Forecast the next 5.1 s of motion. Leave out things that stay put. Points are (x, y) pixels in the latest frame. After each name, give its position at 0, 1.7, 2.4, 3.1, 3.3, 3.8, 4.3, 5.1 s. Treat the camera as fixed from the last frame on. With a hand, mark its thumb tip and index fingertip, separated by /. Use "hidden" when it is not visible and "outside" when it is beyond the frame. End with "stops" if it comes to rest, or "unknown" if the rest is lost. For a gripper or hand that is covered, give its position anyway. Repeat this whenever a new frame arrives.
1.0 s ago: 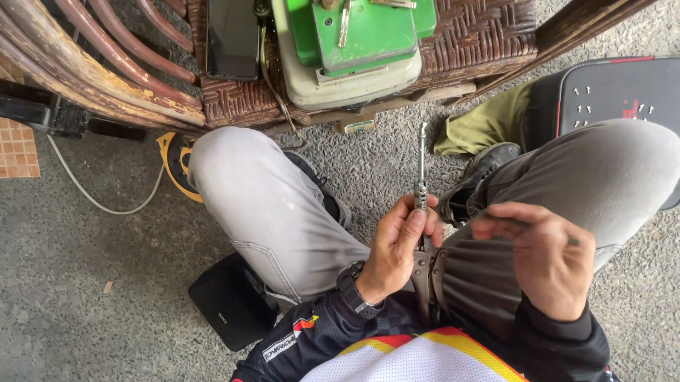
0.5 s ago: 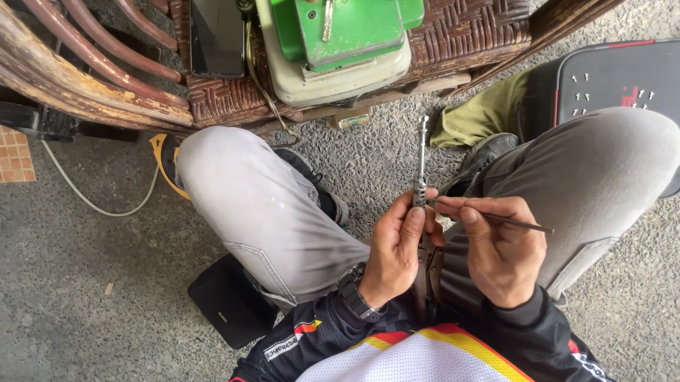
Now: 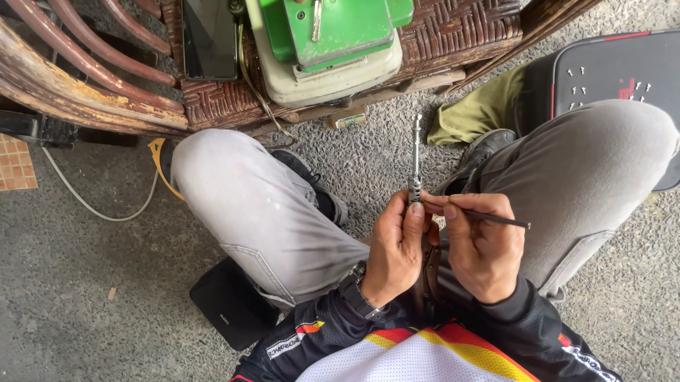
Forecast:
silver lock cylinder with long shaft: (415, 171) (406, 177) (410, 174) (408, 176) (375, 165) (426, 176) (427, 175) (434, 180)
dark locking pliers: (429, 267) (423, 277) (426, 273) (423, 276) (403, 260) (431, 280) (435, 277) (436, 289)
thin dark metal tweezers: (478, 214) (524, 213) (478, 219) (475, 206) (483, 213) (504, 234) (496, 240) (462, 256)
left hand: (416, 203)/(434, 198) (406, 205)/(424, 212) (409, 208)/(432, 207) (409, 206)/(431, 211) (389, 200)/(411, 201) (425, 217)/(442, 213) (431, 218)/(445, 211) (433, 212)/(440, 207)
right hand: (441, 203)/(448, 200) (504, 208)/(498, 216) (436, 208)/(458, 218) (446, 201)/(462, 209) (535, 228)/(506, 228) (459, 225)/(486, 227) (455, 219)/(482, 234) (430, 222)/(435, 238)

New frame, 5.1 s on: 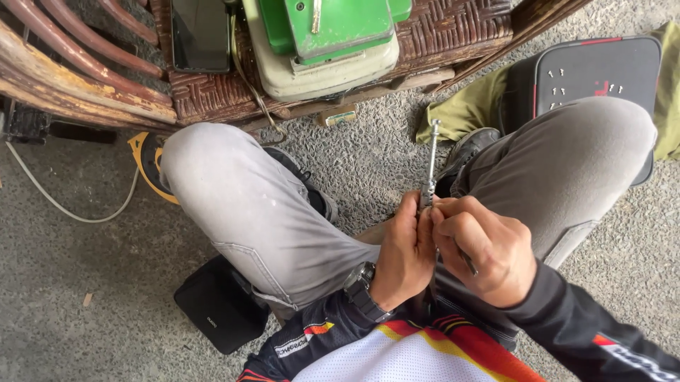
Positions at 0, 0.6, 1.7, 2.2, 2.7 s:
silver lock cylinder with long shaft: (429, 175) (401, 172) (473, 129) (454, 176) (468, 179)
dark locking pliers: (432, 282) (422, 272) (526, 211) (459, 281) (469, 287)
thin dark metal tweezers: (460, 248) (493, 222) hidden hidden (557, 256)
left hand: (429, 206)/(434, 201) (406, 204)/(421, 212) (498, 159)/(503, 151) (445, 199)/(462, 194) (458, 216)/(479, 199)
right hand: (429, 215)/(433, 232) (483, 223)/(501, 231) (533, 223)/(559, 227) (523, 276)/(482, 268) (515, 239)/(513, 229)

